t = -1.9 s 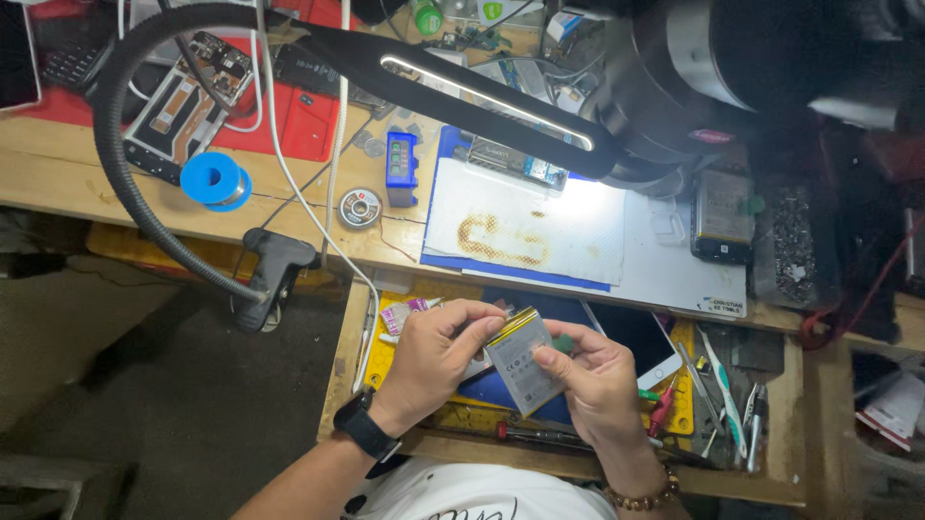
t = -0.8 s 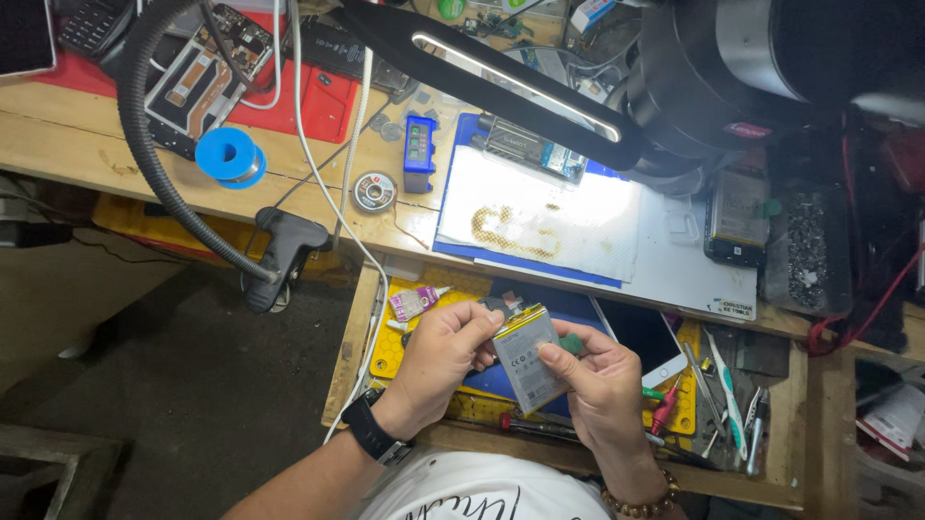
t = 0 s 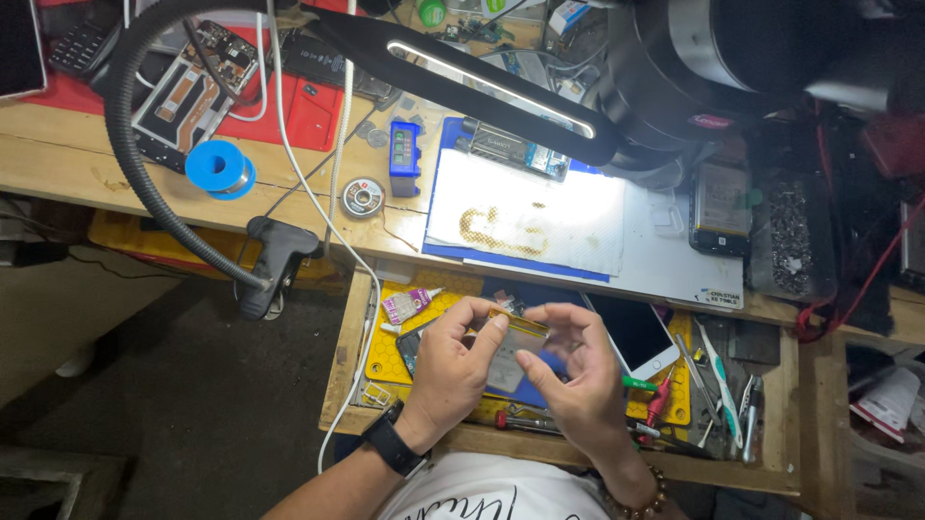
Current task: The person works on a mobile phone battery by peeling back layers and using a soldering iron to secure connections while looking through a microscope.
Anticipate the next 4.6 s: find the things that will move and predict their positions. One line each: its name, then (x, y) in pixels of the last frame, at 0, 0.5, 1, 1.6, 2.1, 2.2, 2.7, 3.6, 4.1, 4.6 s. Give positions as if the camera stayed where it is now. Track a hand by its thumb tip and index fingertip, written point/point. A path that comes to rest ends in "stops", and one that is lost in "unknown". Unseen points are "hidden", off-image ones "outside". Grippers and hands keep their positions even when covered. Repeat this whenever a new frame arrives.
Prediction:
silver phone battery with yellow tape: (510, 354) (513, 363) (509, 364) (512, 365) (506, 369) (506, 369) (504, 370) (527, 294) (539, 245) (529, 238)
curved metal tweezers: hidden hidden hidden hidden hidden hidden hidden (567, 431) (567, 431) (584, 392)
left hand: (503, 320)/(506, 322) (518, 325)/(516, 327) (519, 330)/(522, 324) (520, 335)/(524, 326) (517, 326)/(511, 334) (516, 324)/(511, 334) (518, 324)/(513, 333) (546, 248)/(536, 242) (570, 223)/(539, 210) (530, 257)/(526, 232)
right hand: (526, 356)/(541, 322) (540, 331)/(531, 332) (537, 334)/(545, 322) (539, 326)/(534, 329) (535, 326)/(523, 333) (538, 325)/(523, 330) (537, 347)/(537, 333) (750, 417)/(754, 406) (662, 441)/(662, 428) (569, 437)/(562, 419)

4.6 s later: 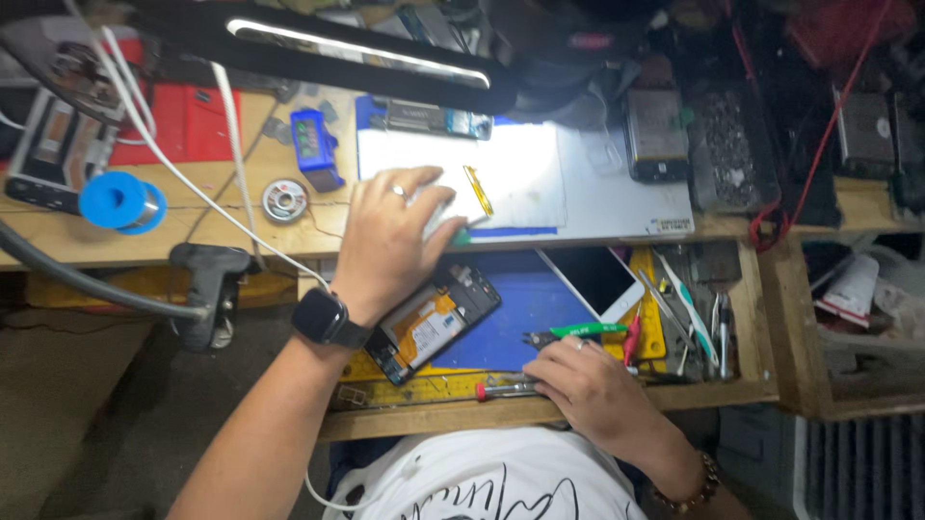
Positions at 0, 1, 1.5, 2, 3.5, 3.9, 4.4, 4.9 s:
silver phone battery with yellow tape: (454, 202) (452, 200) (455, 199) (472, 173) (487, 164) (481, 169) (485, 172) (490, 172)
curved metal tweezers: (542, 342) (560, 255) (554, 181) (572, 177) (568, 155) stops
left hand: (460, 221)/(449, 196) (462, 226)/(449, 192) (473, 222)/(462, 163) (486, 196)/(472, 133) (497, 181)/(486, 127) (495, 190)/(483, 142) (495, 194)/(488, 138) (499, 193)/(491, 136)
right hand: (540, 388)/(531, 372) (567, 265)/(558, 235) (538, 182)/(529, 178) (573, 173)/(560, 173) (545, 158)/(535, 156) stops

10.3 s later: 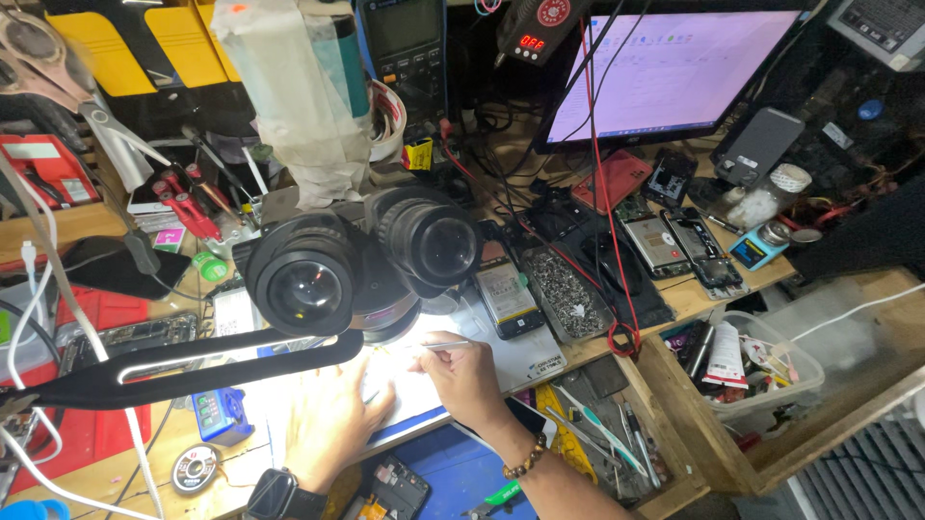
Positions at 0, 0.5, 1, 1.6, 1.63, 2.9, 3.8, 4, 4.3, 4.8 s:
silver phone battery with yellow tape: (376, 374) (376, 373) (375, 376) (374, 377) (374, 377) (367, 377) (364, 374) (363, 373) (361, 383) (363, 392)
curved metal tweezers: (435, 345) (434, 344) (431, 345) (430, 345) (430, 345) hidden (481, 401) (493, 511) outside (443, 499)
left hand: (391, 389)/(367, 350) (391, 389)/(366, 349) (389, 389)/(365, 349) (388, 389)/(362, 349) (388, 389)/(361, 349) (379, 390)/(356, 364) (379, 387)/(360, 346) (378, 389)/(357, 350) (374, 400)/(357, 360) (380, 405)/(361, 364)
right hand: (423, 351)/(417, 354) (422, 350)/(416, 353) (419, 351)/(409, 350) (416, 351)/(408, 351) (416, 351)/(409, 351) (420, 351)/(409, 359) (457, 410)/(449, 402) (485, 508)/(462, 494) outside/(445, 519) (498, 233)/(496, 227)

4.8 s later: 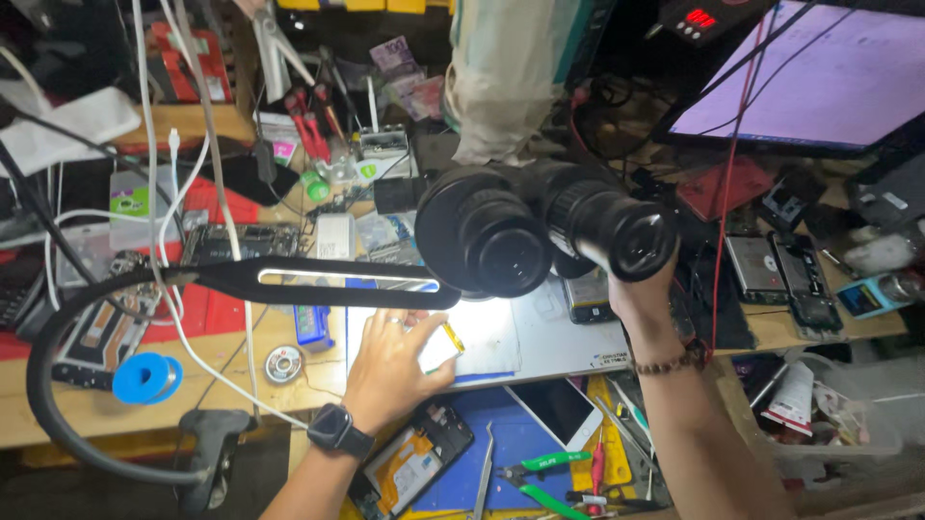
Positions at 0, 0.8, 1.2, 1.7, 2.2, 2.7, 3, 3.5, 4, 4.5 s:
soldering iron with green grip: hidden (599, 109) (778, 126) (752, 133) (729, 140) (711, 145) (678, 70) (664, 66) (666, 55) (744, 172)
right hand: (610, 222)/(608, 215) (590, 102)/(580, 118) (830, 136)/(800, 120) outside outside (677, 112)/(674, 108) (687, 54)/(683, 44) (683, 47)/(667, 46) (695, 46)/(688, 43) (738, 181)/(731, 154)

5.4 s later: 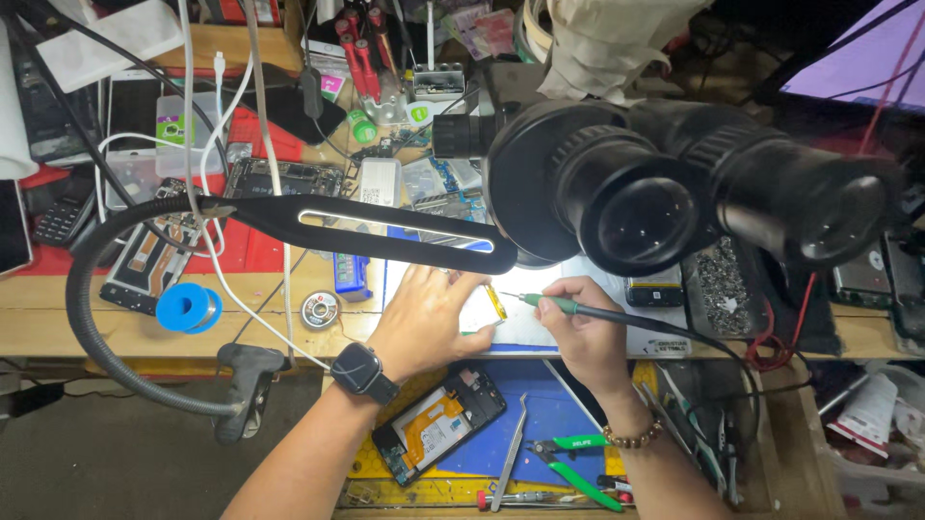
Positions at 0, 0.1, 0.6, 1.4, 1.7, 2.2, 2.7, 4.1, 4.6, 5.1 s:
silver phone battery with yellow tape: (478, 309) (478, 310) (478, 308) (478, 308) (475, 305) (481, 301) (494, 288) stops
left hand: (490, 328)/(486, 279) (491, 330)/(487, 279) (490, 327)/(488, 277) (482, 325)/(481, 274) (481, 328)/(476, 274) (485, 319)/(484, 266) (495, 305)/(498, 262) (501, 303)/(499, 264) (498, 306)/(498, 261) (505, 300)/(494, 259)
right hand: (544, 305)/(547, 298) (538, 310)/(542, 298) (535, 312)/(537, 299) (538, 306)/(540, 298) (533, 306)/(539, 293) (544, 302)/(549, 293) (548, 294)/(556, 286) stops

